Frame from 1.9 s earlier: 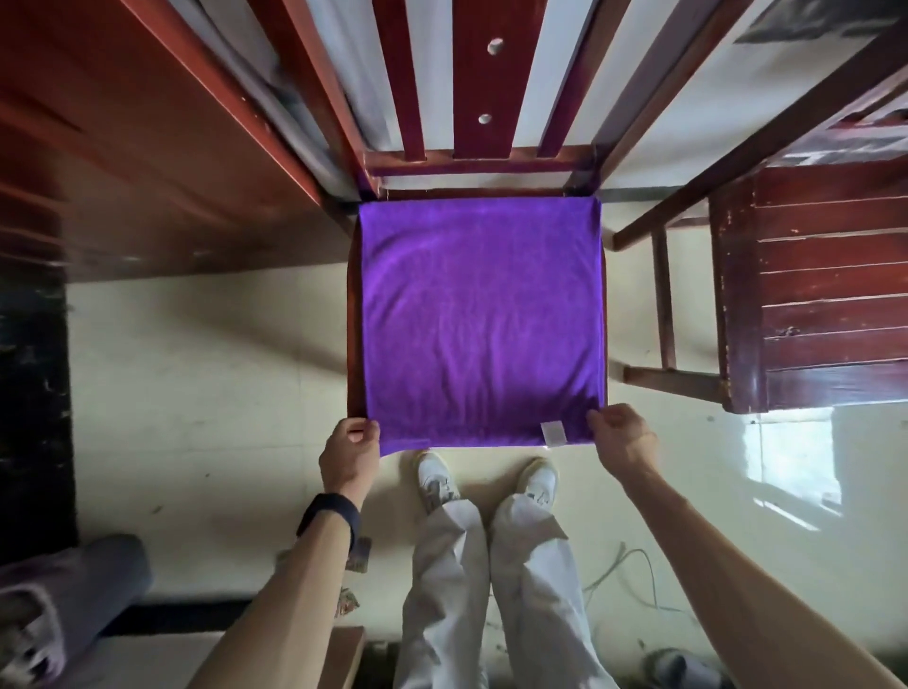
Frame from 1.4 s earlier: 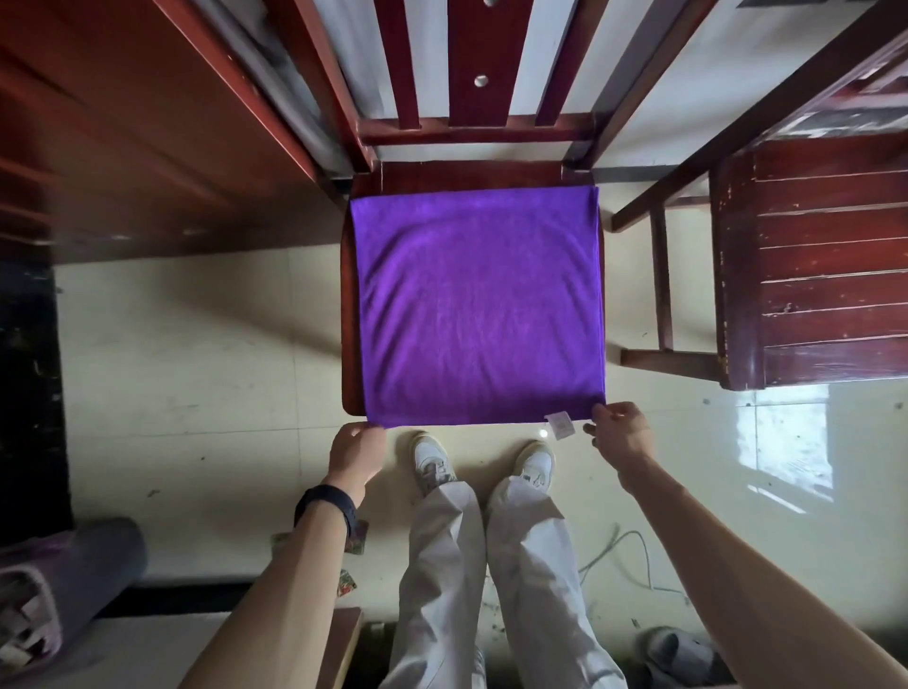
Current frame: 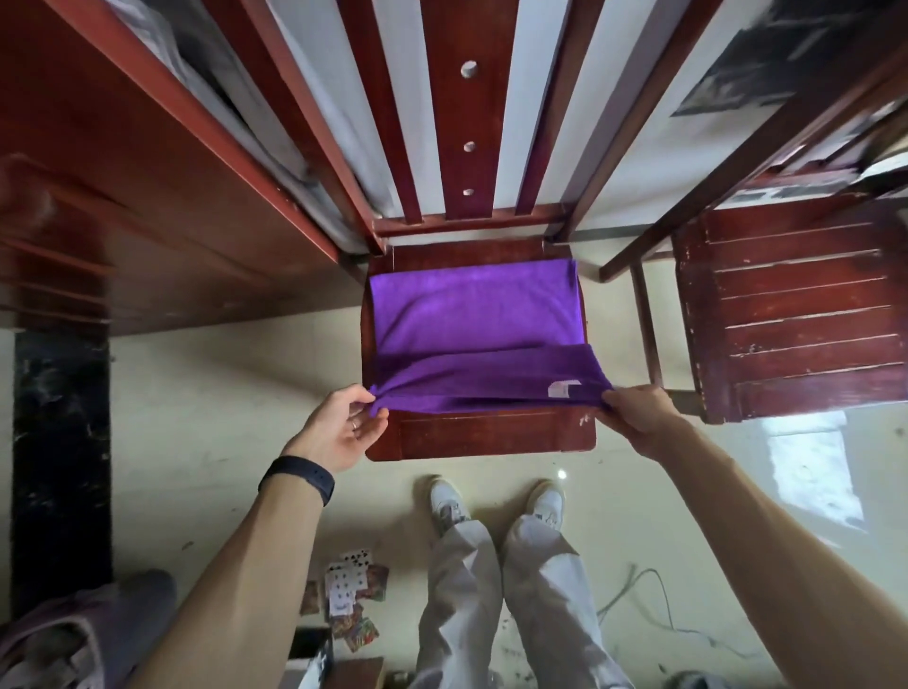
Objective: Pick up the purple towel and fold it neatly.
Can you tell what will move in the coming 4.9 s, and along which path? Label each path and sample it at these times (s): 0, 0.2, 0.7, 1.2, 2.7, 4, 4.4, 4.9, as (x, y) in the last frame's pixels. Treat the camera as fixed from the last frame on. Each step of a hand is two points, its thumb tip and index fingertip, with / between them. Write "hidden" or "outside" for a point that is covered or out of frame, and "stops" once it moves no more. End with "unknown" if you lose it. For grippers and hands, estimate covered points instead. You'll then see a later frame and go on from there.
purple towel: (480, 341) (480, 358) (481, 360) (479, 359) (491, 474) (478, 321) (472, 307) (479, 398)
left hand: (376, 402)/(376, 402) (389, 442)/(391, 442) (402, 454)/(397, 454) (408, 460)/(414, 460) (287, 456)/(303, 462) (270, 270)/(264, 262) (327, 392)/(326, 382) (371, 496)/(371, 495)
right hand: (602, 402)/(602, 400) (599, 441)/(598, 439) (597, 456)/(596, 460) (574, 449)/(577, 449) (742, 440)/(728, 426) (716, 257)/(713, 243) (645, 362)/(648, 352) (606, 499)/(605, 493)

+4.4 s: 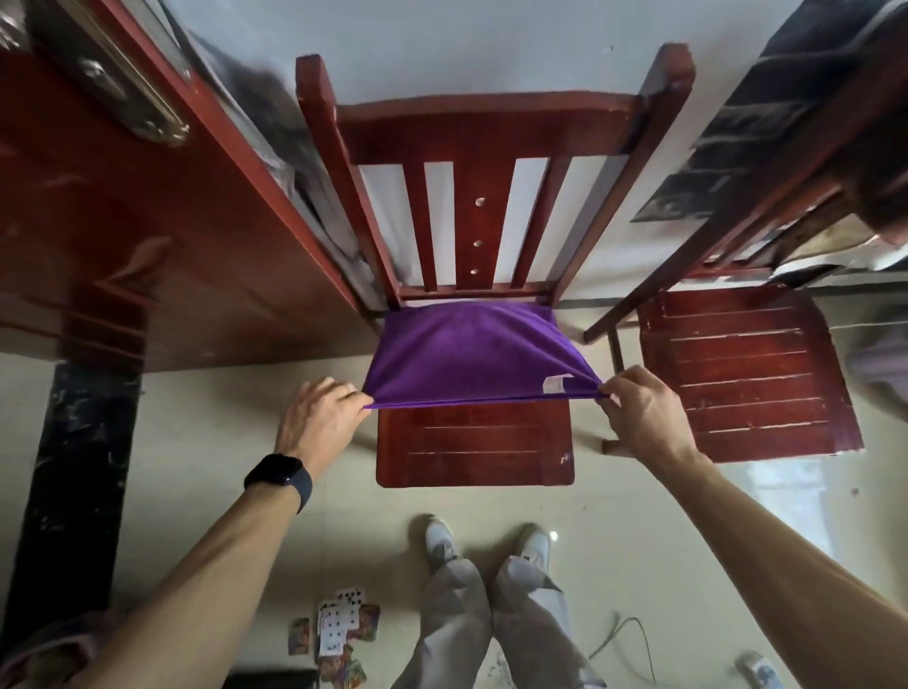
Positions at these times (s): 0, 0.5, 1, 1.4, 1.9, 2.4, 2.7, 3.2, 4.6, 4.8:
purple towel: (475, 357) (476, 432) (473, 400) (475, 396) (474, 396) (473, 395) (479, 395) (493, 392) (512, 419) (508, 417)
left hand: (362, 416)/(362, 407) (384, 510)/(383, 510) (399, 362)/(397, 371) (394, 350)/(393, 358) (393, 351)/(387, 356) (449, 389)/(436, 359) (447, 389)/(435, 357) (473, 396)/(462, 367) (478, 411)/(471, 422) (476, 381)/(470, 400)
right hand: (604, 404)/(606, 396) (580, 522)/(579, 517) (556, 368)/(559, 374) (565, 358)/(564, 362) (558, 357)/(562, 361) (496, 386)/(511, 362) (538, 369)/(555, 346) (557, 453)/(565, 446) (551, 415)/(554, 420) (545, 380)/(545, 391)

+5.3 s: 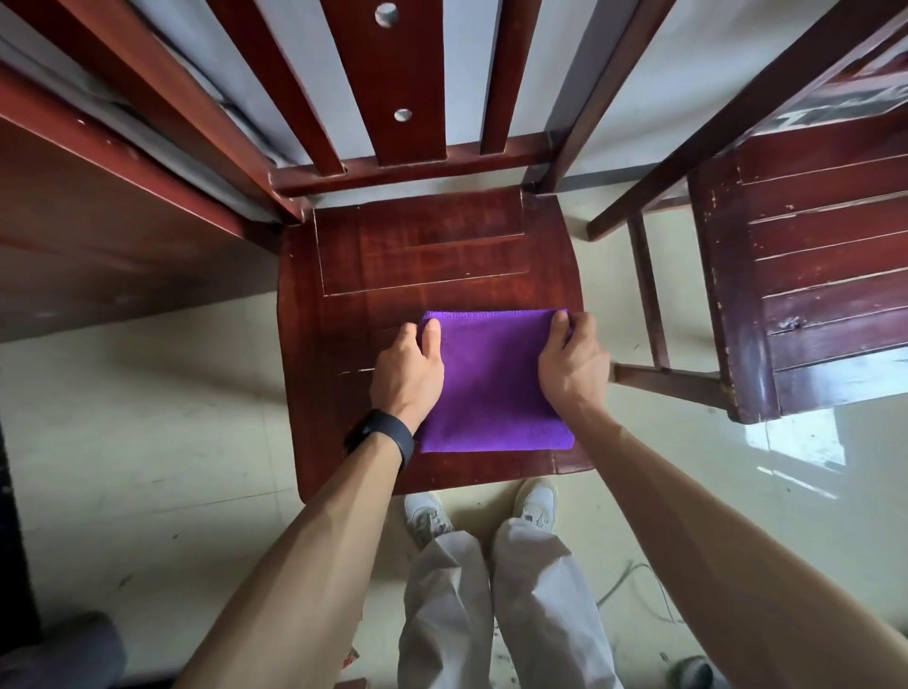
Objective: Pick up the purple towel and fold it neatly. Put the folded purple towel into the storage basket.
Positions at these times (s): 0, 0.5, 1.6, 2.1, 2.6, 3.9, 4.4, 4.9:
purple towel: (494, 381) (497, 376) (495, 383) (535, 403) outside hidden hidden outside
left hand: (432, 318)/(425, 347) (476, 373)/(456, 324) (443, 362)/(439, 360) (467, 404)/(462, 383) outside unknown
right hand: (566, 313)/(563, 325) (517, 358)/(540, 327) (545, 368)/(560, 358) (607, 407)/(608, 379) outside unknown

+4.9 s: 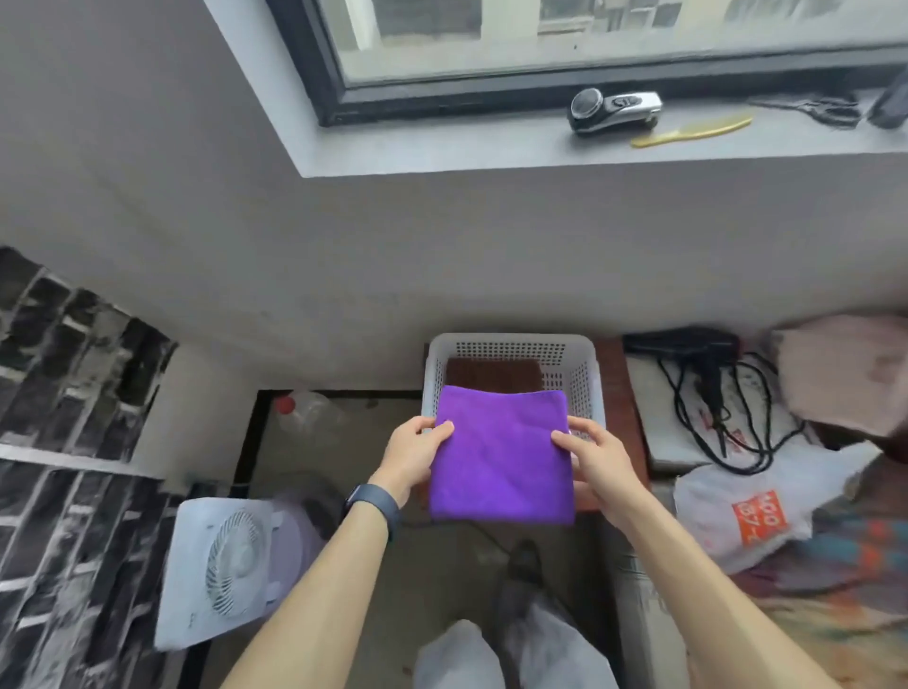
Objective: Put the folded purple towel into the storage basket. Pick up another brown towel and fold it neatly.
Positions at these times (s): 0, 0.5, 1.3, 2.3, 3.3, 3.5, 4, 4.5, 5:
purple towel: (502, 455) (496, 400) (493, 395) (462, 391) hidden hidden hidden hidden hidden
left hand: (453, 424)/(451, 426) (455, 378)/(445, 378) (462, 382)/(449, 355) (429, 391)/(423, 356) unknown
right hand: (553, 433)/(553, 422) (538, 385)/(538, 378) (535, 381)/(547, 365) (479, 381)/(473, 361) unknown

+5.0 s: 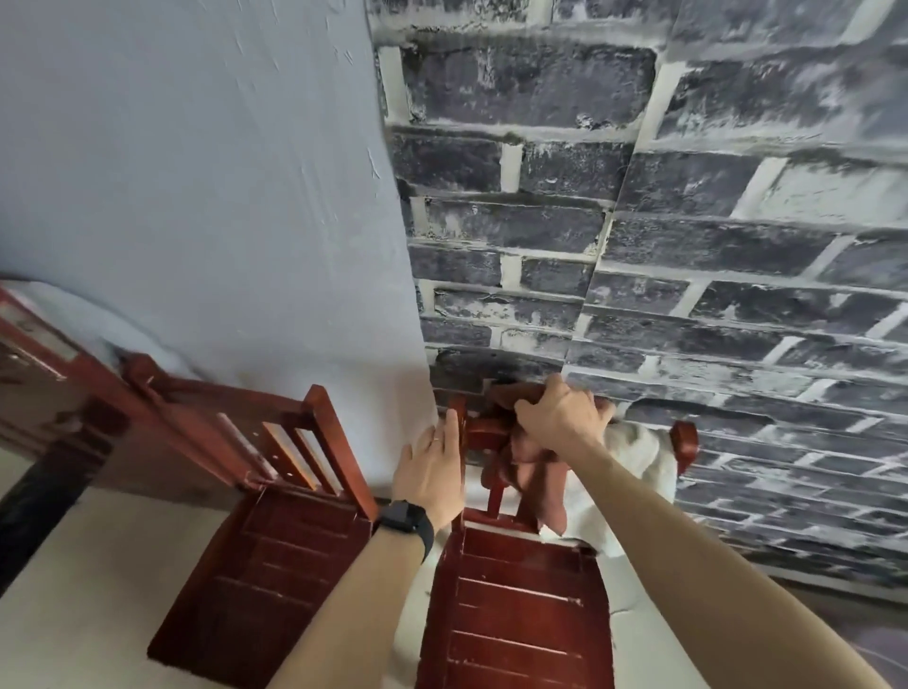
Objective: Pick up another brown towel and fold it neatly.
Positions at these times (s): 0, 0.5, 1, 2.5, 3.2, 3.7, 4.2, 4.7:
brown towel: (532, 455) (535, 609) outside outside outside outside outside outside
left hand: (454, 475)/(450, 407) (520, 492)/(529, 479) (510, 663)/(545, 621) (563, 688)/outside (481, 655)/(467, 651) (453, 665)/(454, 627) (454, 647)/(452, 616) outside
right hand: (525, 404)/(546, 397) (547, 635)/(566, 600) (553, 682)/outside outside outside outside outside outside

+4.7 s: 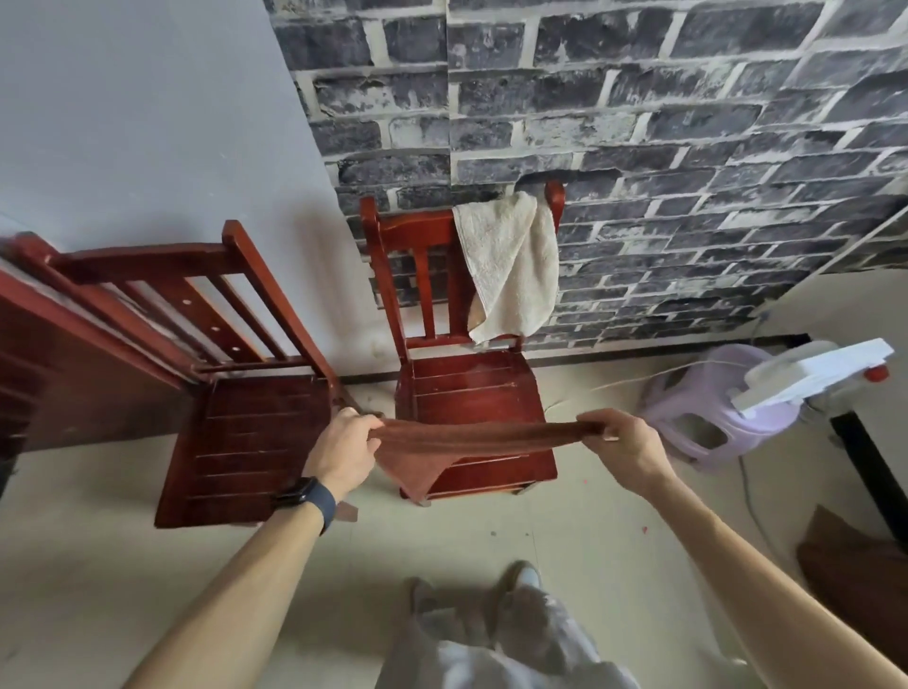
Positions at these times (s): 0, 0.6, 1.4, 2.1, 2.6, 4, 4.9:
brown towel: (461, 446) (478, 423) (471, 405) (472, 401) (474, 403) (472, 416) (492, 466)
left hand: (377, 438)/(382, 425) (404, 384)/(396, 392) (417, 413)/(407, 400) (422, 445)/(418, 448) (415, 451)/(412, 455) (419, 486)/(419, 489) (396, 458)/(393, 458)
right hand: (586, 444)/(576, 424) (548, 375)/(546, 373) (523, 406)/(544, 400) (533, 441)/(543, 443) (548, 434)/(551, 440) (542, 478)/(545, 479) (591, 457)/(594, 457)

